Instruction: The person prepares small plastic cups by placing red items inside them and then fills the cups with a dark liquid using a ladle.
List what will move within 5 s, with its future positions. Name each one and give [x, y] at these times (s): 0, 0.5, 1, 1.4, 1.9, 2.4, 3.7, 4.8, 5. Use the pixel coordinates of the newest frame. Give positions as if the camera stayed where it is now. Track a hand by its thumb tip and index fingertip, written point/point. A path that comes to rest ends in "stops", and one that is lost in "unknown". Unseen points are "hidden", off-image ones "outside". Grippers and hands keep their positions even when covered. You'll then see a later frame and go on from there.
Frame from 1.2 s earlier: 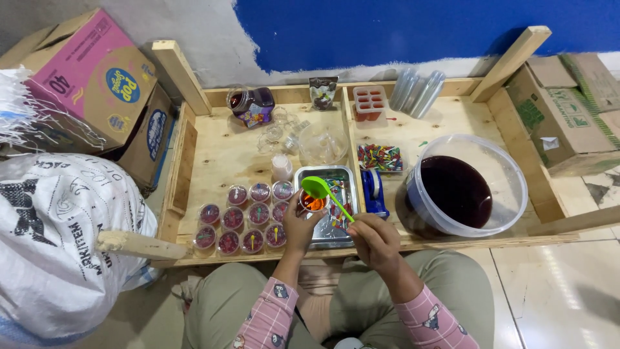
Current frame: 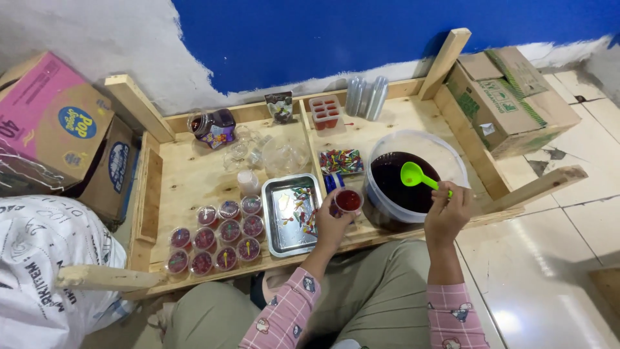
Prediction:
green plastic ladle: [426, 180] [427, 192] [416, 186] [364, 193] [330, 194] [307, 204] [287, 203] stops
small clear plastic cup with red contents: [347, 202] [354, 205] [341, 202] [323, 199] [309, 197] [292, 206] [283, 221] [289, 228] [290, 226]
left hand: [363, 216]/[341, 191] [370, 219]/[348, 192] [356, 214]/[334, 188] [341, 209]/[316, 186] [325, 209]/[299, 187] [305, 214]/[279, 190] [293, 228]/[271, 211] [292, 234]/[280, 214] [290, 235]/[280, 212]
right hand: [449, 182]/[444, 182] [461, 187]/[452, 190] [482, 188]/[460, 191] [414, 192]/[397, 199] [365, 220]/[360, 221] [352, 214]/[342, 214] [308, 223]/[307, 217] [295, 225]/[294, 221] [298, 224]/[296, 220]

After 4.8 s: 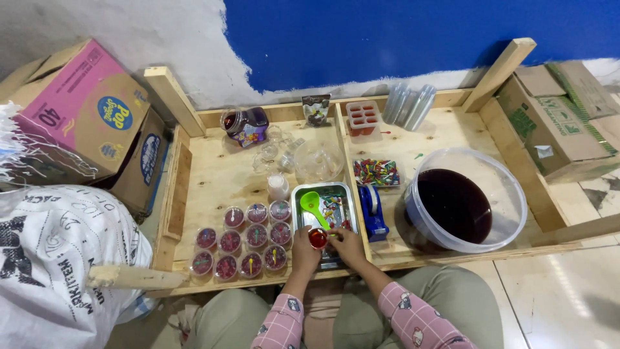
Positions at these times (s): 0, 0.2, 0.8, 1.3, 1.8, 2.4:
small clear plastic lid: hidden hidden hidden hidden [318, 173] [317, 206]
left hand: [321, 247]/[311, 226] [319, 248]/[310, 223] [321, 244]/[311, 208] [314, 168]/[308, 162] [314, 161]/[310, 159] [309, 208]/[303, 198]
right hand: [327, 240]/[325, 235] [329, 239]/[326, 233] [332, 220]/[332, 216] [316, 182]/[316, 173] [320, 181]/[315, 172] [328, 203]/[327, 199]

